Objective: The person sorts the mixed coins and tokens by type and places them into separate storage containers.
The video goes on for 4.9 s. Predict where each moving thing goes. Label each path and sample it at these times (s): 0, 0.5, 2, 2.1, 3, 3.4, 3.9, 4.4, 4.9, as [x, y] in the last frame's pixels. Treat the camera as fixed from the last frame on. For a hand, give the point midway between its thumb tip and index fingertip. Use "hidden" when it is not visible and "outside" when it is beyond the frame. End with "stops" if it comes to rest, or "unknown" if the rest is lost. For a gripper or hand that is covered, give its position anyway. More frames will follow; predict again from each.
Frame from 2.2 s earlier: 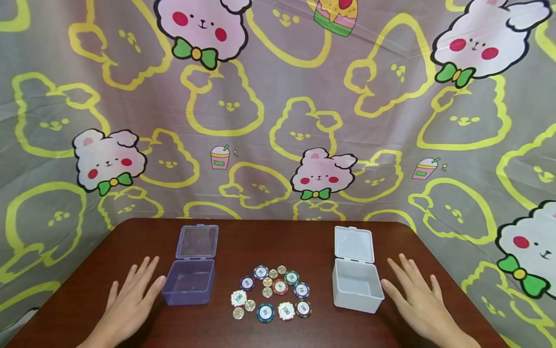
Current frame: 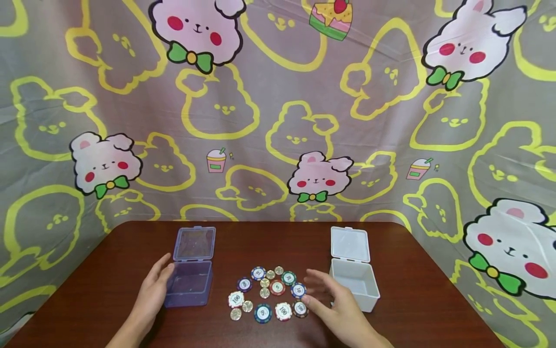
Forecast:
right hand: [303, 285] [285, 293] [238, 308] [237, 310] [234, 322] stops

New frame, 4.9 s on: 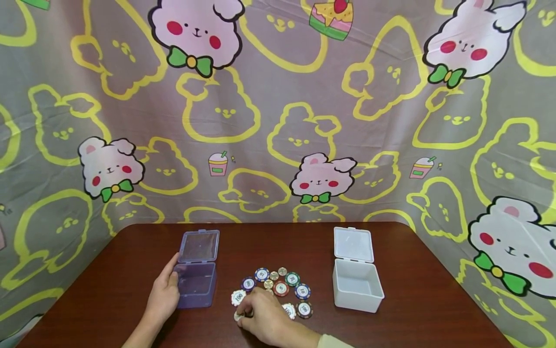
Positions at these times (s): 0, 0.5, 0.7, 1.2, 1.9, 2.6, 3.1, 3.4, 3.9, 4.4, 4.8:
small gold coin: [238, 316] [239, 319] [239, 319] [240, 322] [239, 325] [239, 324] [239, 325] [238, 326] [231, 324] [224, 314] [217, 303]
right hand: [236, 322] [237, 322] [237, 323] [238, 325] [240, 328] [239, 326] [237, 326] [236, 327] [229, 324] [223, 313] [215, 302]

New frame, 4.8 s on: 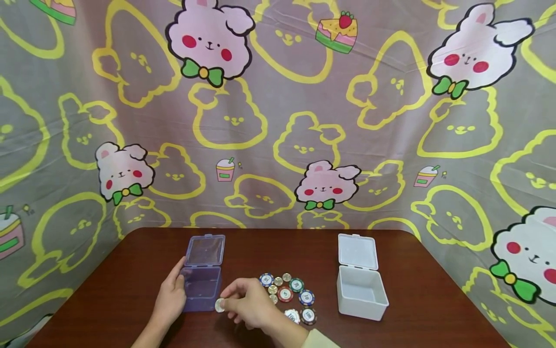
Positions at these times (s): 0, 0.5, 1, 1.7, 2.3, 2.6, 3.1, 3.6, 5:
small gold coin: [221, 305] [212, 293] [207, 290] [203, 302] stops
right hand: [219, 304] [212, 293] [208, 288] [208, 288] [225, 304] [233, 313] [244, 322] [247, 325] [251, 324]

